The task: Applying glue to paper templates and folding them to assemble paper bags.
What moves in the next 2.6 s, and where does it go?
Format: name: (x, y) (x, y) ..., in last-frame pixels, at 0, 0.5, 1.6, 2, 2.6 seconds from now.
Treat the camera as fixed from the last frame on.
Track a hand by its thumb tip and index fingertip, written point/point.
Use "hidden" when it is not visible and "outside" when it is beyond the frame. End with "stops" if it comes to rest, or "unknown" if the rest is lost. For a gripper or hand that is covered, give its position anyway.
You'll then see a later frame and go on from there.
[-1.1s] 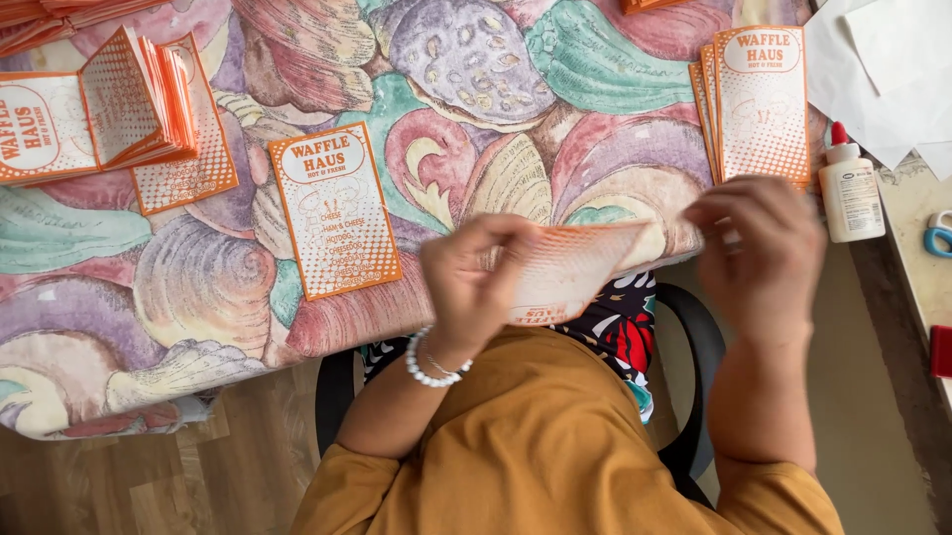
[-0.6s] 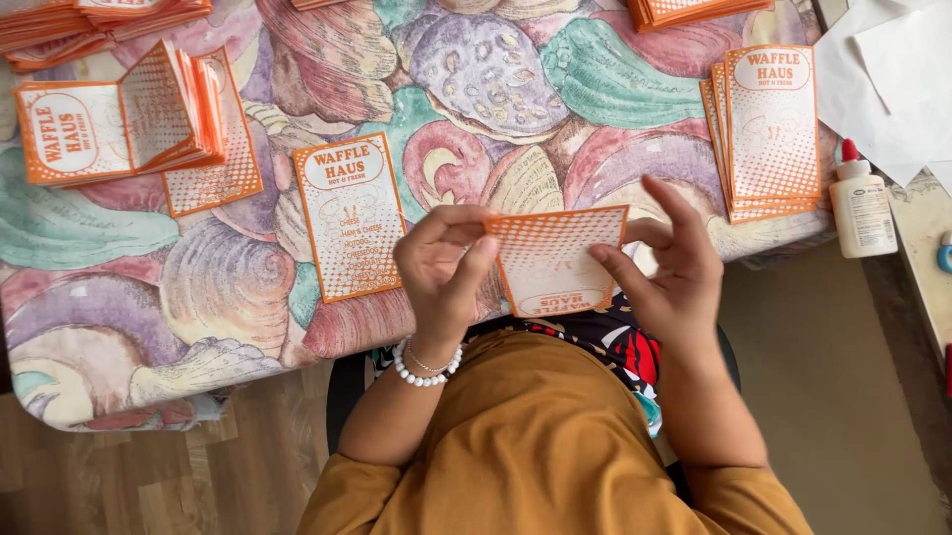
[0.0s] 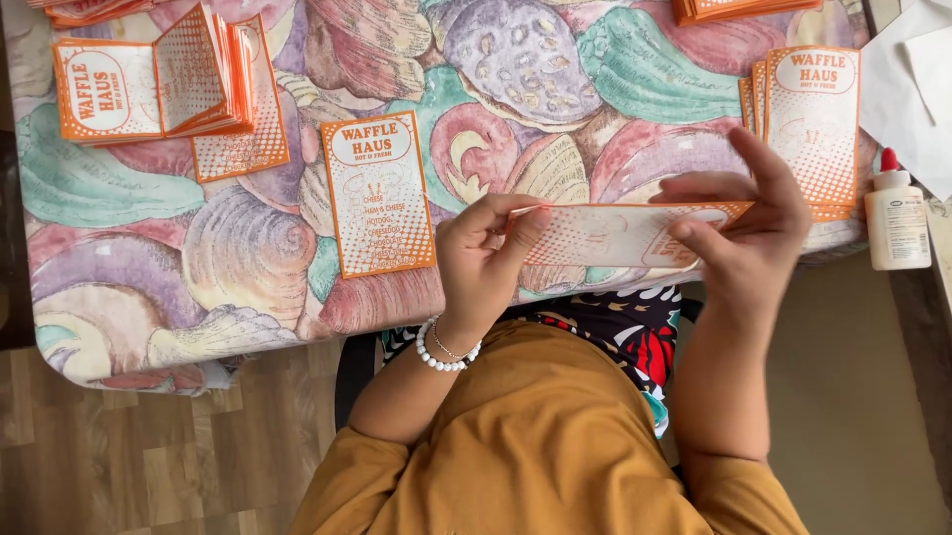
orange and white Waffle Haus paper bag: (625, 235) (606, 234) (635, 247) (642, 252) (603, 262)
left hand: (542, 214)/(542, 212) (512, 208)/(510, 202) (546, 220)/(542, 218) (552, 222)/(553, 218) (558, 228)/(549, 234)
right hand: (669, 225)/(737, 132) (686, 206)/(751, 165) (728, 215)/(808, 170) (753, 213)/(819, 176) (645, 226)/(665, 235)

